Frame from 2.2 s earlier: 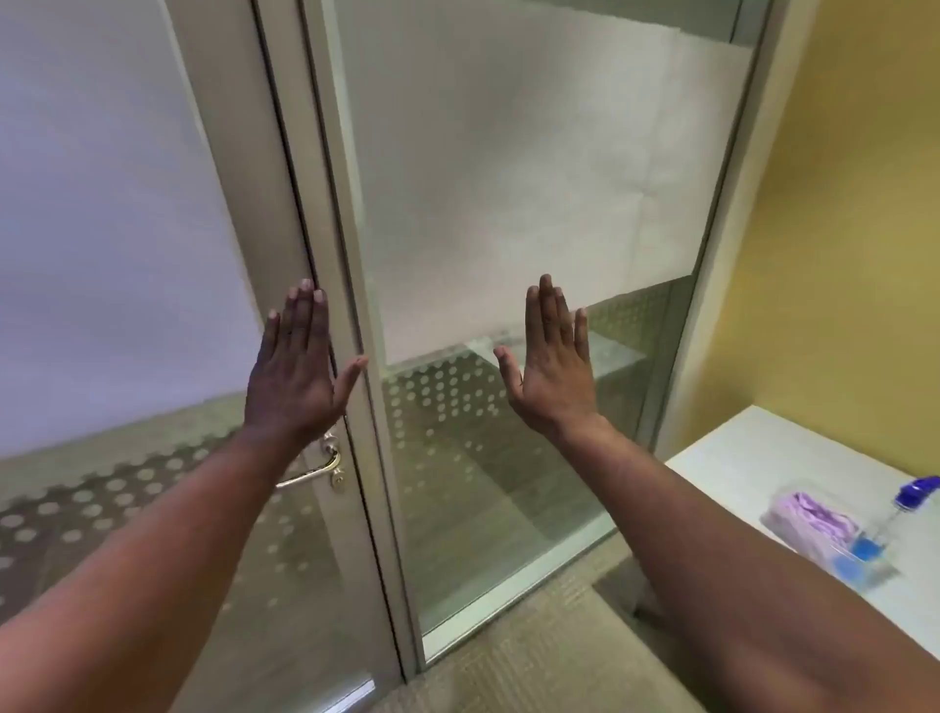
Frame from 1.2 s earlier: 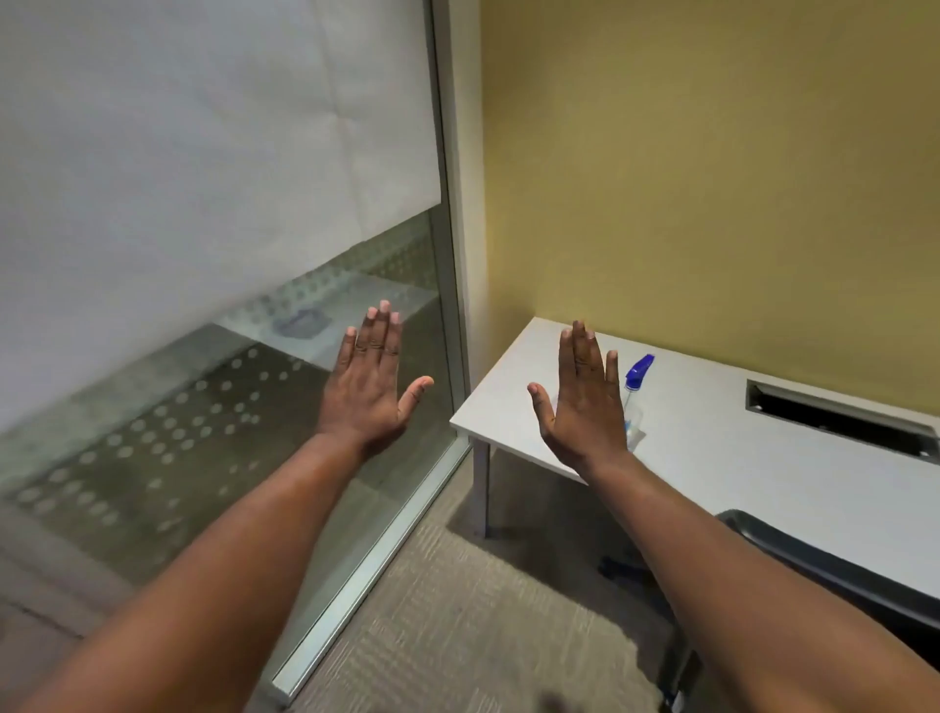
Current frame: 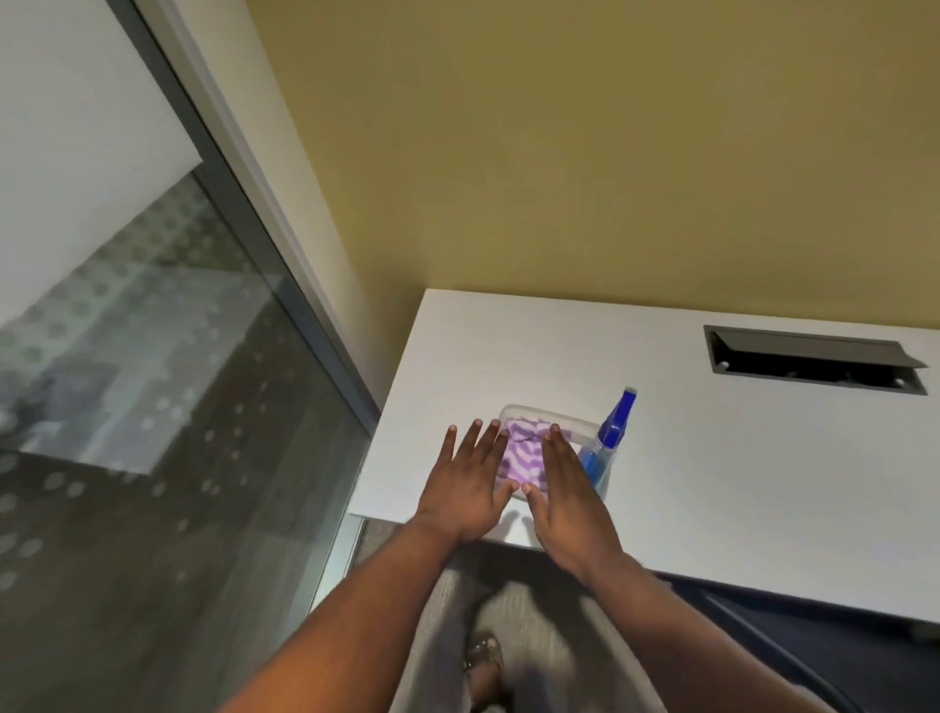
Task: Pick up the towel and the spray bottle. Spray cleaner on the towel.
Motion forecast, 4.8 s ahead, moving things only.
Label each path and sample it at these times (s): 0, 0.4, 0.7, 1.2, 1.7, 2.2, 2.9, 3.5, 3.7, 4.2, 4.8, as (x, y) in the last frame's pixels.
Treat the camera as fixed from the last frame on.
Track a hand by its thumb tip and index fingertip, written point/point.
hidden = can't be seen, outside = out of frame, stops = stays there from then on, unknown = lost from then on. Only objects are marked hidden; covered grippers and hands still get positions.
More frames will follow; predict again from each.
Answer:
purple and white zigzag towel: (524, 450) (524, 450) (529, 442) (527, 436) (514, 419) (538, 383) (522, 378) (518, 224) (527, 137) (551, 17) (579, 7)
spray bottle with blue nozzle: (602, 445) (602, 445) (602, 445) (602, 445) (602, 445) (602, 445) (595, 459) (613, 364) (630, 313) (677, 244) (746, 234)
left hand: (517, 478)/(504, 428) (529, 489)/(517, 461) (530, 481)/(520, 454) (525, 470)/(517, 449) (523, 375)/(493, 374) (539, 346)/(555, 353) (504, 342)/(515, 349) (486, 162)/(520, 179) (490, 70)/(535, 68) outside outside
right hand: (524, 482)/(549, 432) (528, 455)/(556, 432) (530, 457)/(555, 439) (531, 432)/(561, 432) (520, 400)/(544, 376) (574, 371)/(581, 341) (578, 436)/(610, 412) (601, 252)/(617, 276) (610, 127)/(637, 173) outside/(707, 41) outside

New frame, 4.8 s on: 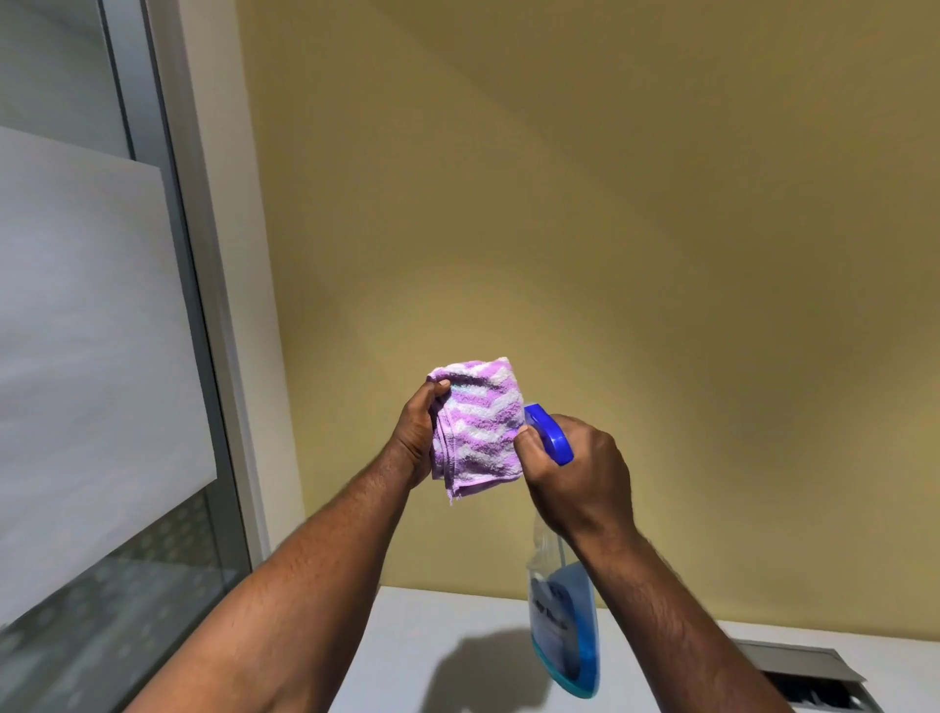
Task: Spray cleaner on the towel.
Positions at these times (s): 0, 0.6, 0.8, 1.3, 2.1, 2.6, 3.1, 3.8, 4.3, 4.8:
purple and white zigzag towel: (479, 425) (491, 414) (489, 414) (476, 404) (493, 419) (487, 405) (489, 416) (495, 414) (483, 535) (459, 643)
spray bottle with blue nozzle: (560, 570) (575, 584) (563, 593) (572, 620) (613, 577) (621, 626) (630, 611) (617, 640) (546, 685) outside
left hand: (451, 388)/(468, 391) (462, 377)/(479, 381) (459, 377)/(476, 382) (442, 366)/(461, 370) (461, 381)/(478, 385) (454, 369)/(472, 371) (458, 378)/(475, 382) (464, 376)/(482, 381) (455, 498)/(474, 500) (434, 602)/(452, 606)
right hand: (530, 432)/(546, 468) (529, 458)/(550, 492) (519, 477)/(546, 512) (517, 506)/(550, 540) (568, 464)/(592, 497) (568, 508)/(596, 538) (590, 493)/(613, 532) (560, 526)/(583, 550) (530, 602)/(556, 621) outside

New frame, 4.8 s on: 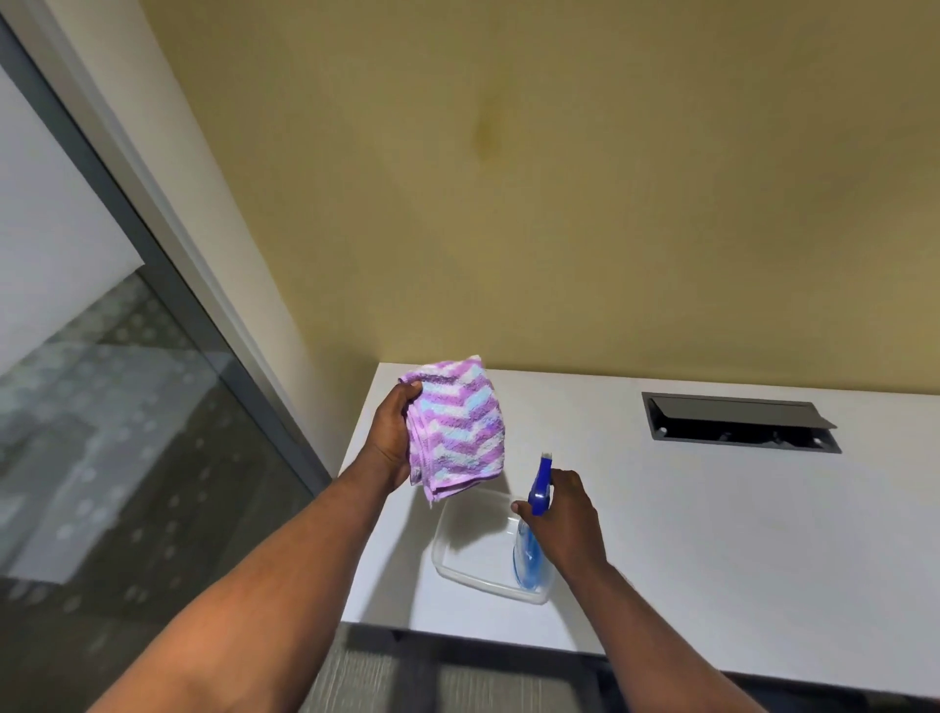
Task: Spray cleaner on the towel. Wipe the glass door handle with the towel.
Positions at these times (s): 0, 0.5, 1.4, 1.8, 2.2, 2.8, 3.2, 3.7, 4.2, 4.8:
purple and white zigzag towel: (455, 426) (452, 416) (427, 472) (282, 669) outside hidden hidden hidden hidden hidden
spray bottle with blue nozzle: (533, 532) (521, 539) (538, 590) (538, 590) (538, 590) hidden hidden hidden hidden hidden
left hand: (425, 392)/(446, 393) (420, 379)/(443, 379) (372, 409)/(419, 406) (197, 639)/(257, 559) outside unknown
right hand: (512, 504)/(536, 486) (498, 517)/(557, 467) (452, 443)/(460, 446) (298, 634)/(322, 599) unknown

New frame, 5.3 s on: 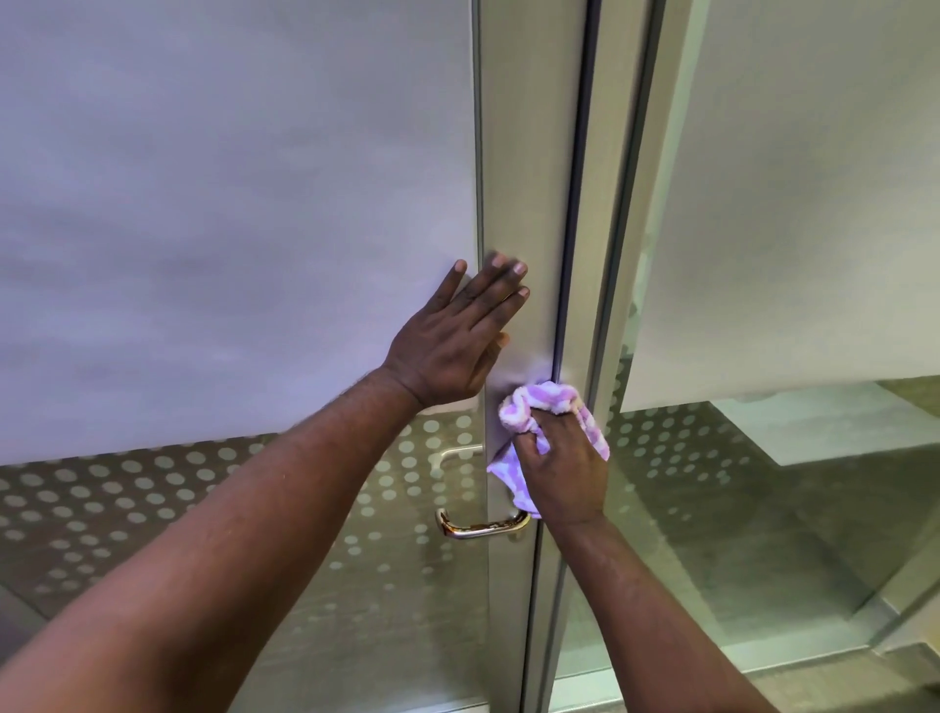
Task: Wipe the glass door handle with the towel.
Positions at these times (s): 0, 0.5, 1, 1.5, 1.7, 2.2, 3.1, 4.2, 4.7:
purple and white zigzag towel: (545, 426) (544, 418) (541, 426) (542, 421) (544, 412) (543, 427) (549, 479) (472, 544) (480, 527)
right hand: (527, 425)/(530, 404) (528, 430)/(531, 398) (527, 420)/(530, 395) (530, 429)/(523, 402) (519, 427)/(506, 402) (522, 438)/(508, 414) (536, 510)/(510, 478) (440, 542)/(434, 515) (443, 554)/(443, 516)

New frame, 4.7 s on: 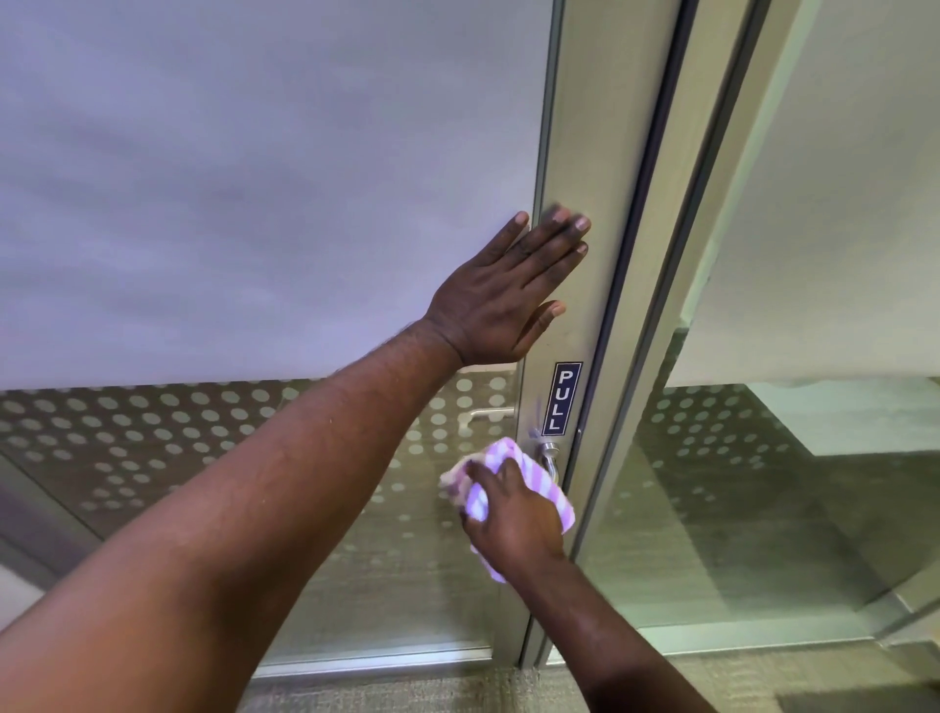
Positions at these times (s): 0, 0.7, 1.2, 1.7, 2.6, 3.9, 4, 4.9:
purple and white zigzag towel: (507, 490) (532, 495) (498, 501) (525, 543) (589, 463) (564, 456) (549, 466) (528, 452)
left hand: (556, 290)/(573, 229) (558, 292)/(570, 230) (557, 296)/(571, 233) (593, 341)/(606, 284) (571, 454)/(580, 399) (570, 311)/(598, 260) stops
right hand: (468, 513)/(470, 475) (502, 517)/(508, 477) (461, 521)/(451, 504) (546, 504)/(522, 463) (623, 471)/(621, 431) (584, 481)/(582, 440) (577, 497)/(564, 445) (539, 445)/(537, 426)

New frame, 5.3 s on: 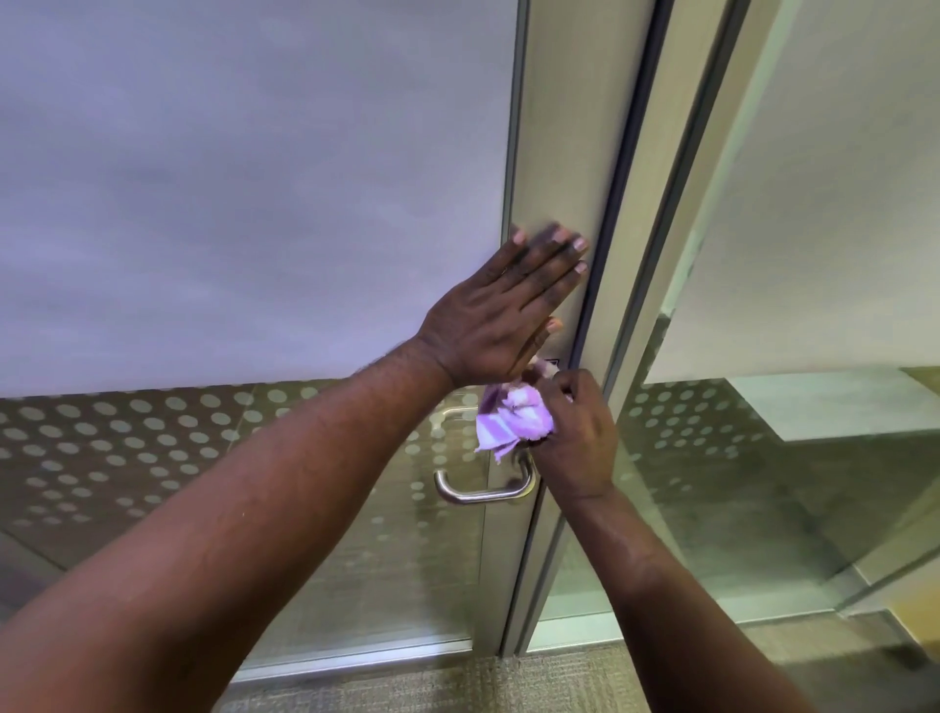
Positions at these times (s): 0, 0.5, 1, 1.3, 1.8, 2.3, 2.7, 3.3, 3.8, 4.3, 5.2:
purple and white zigzag towel: (514, 420) (539, 386) (527, 442) (527, 470) (552, 384) (532, 467) (496, 487) (448, 514) (511, 477) (512, 467) (514, 525)
right hand: (537, 410)/(537, 382) (551, 395)/(556, 341) (544, 450)/(542, 402) (536, 489)/(535, 441) (564, 387)/(577, 365) (542, 491)/(538, 446) (498, 509)/(499, 470) (459, 551)/(445, 500) (510, 496)/(520, 459) (521, 474)/(518, 430) (500, 519)/(509, 496)

